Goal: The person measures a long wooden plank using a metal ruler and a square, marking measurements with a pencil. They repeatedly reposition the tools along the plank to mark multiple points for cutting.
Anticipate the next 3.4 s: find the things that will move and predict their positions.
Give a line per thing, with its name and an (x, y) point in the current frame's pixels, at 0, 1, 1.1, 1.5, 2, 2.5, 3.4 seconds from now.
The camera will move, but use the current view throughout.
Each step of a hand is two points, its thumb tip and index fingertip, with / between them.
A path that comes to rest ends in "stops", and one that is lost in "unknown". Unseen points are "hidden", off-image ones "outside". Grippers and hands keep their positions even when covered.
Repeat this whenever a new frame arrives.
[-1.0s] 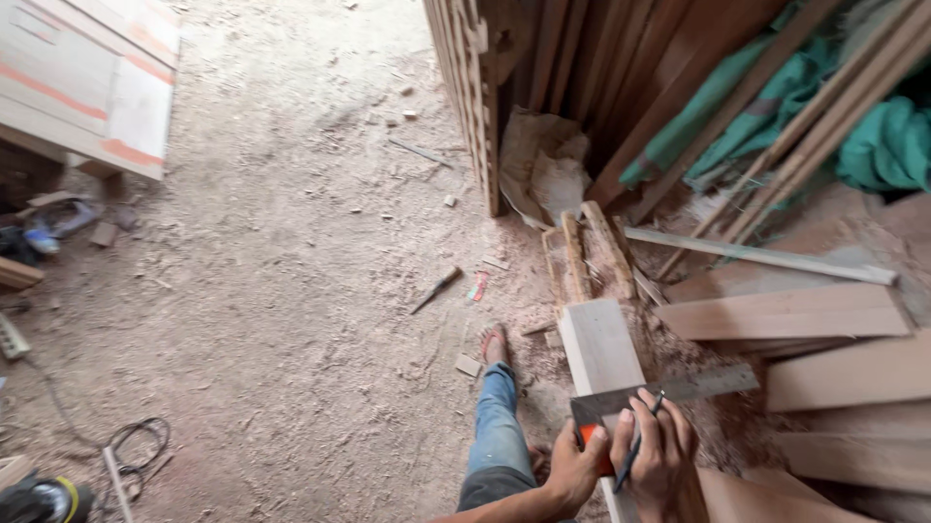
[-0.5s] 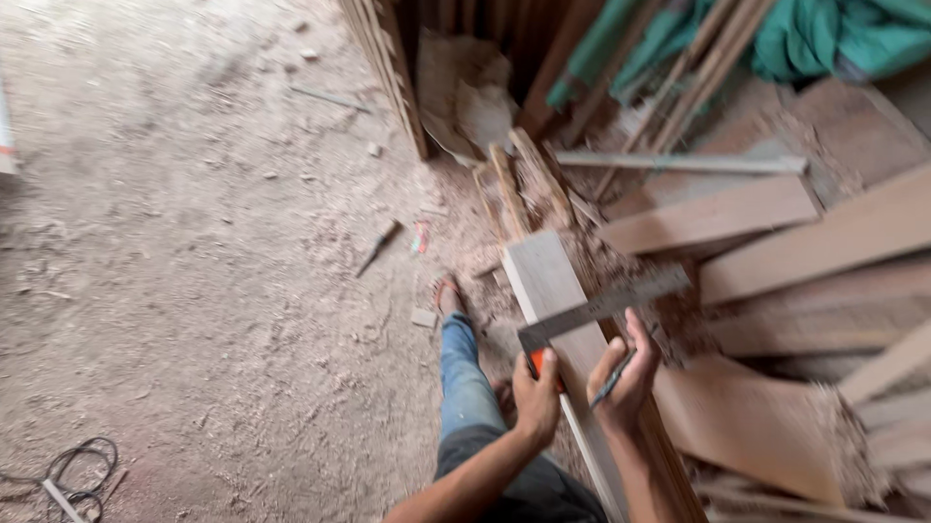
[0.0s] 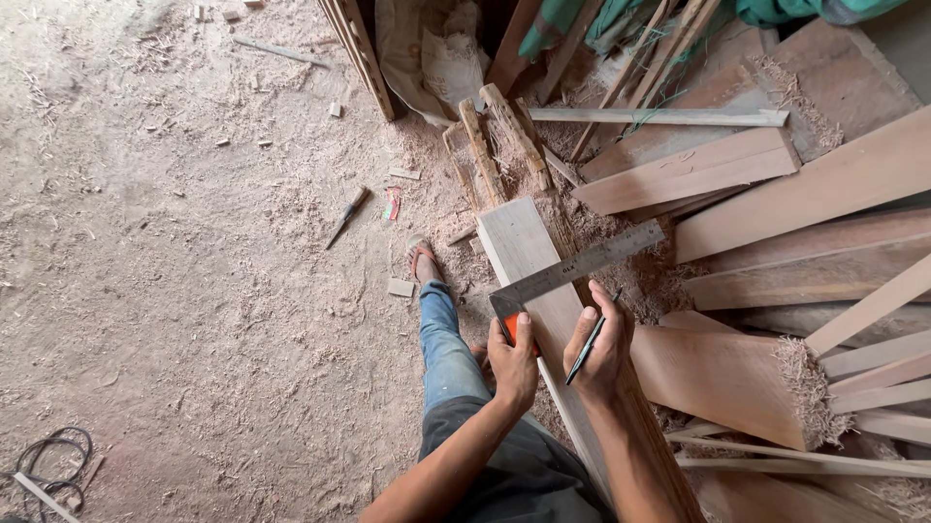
metal try square with orange handle: (556, 275) (557, 277) (557, 277) (528, 290) (539, 275) (532, 279) (543, 268)
dark pencil: (591, 341) (601, 346) (598, 325) (558, 265) (584, 283) (573, 261) (600, 267)
right hand: (589, 304)/(596, 282) (587, 296)/(594, 271) (578, 283)/(566, 279) (524, 244)/(523, 261) (567, 249)/(548, 261) (539, 231)/(534, 242) (584, 233)/(565, 241)

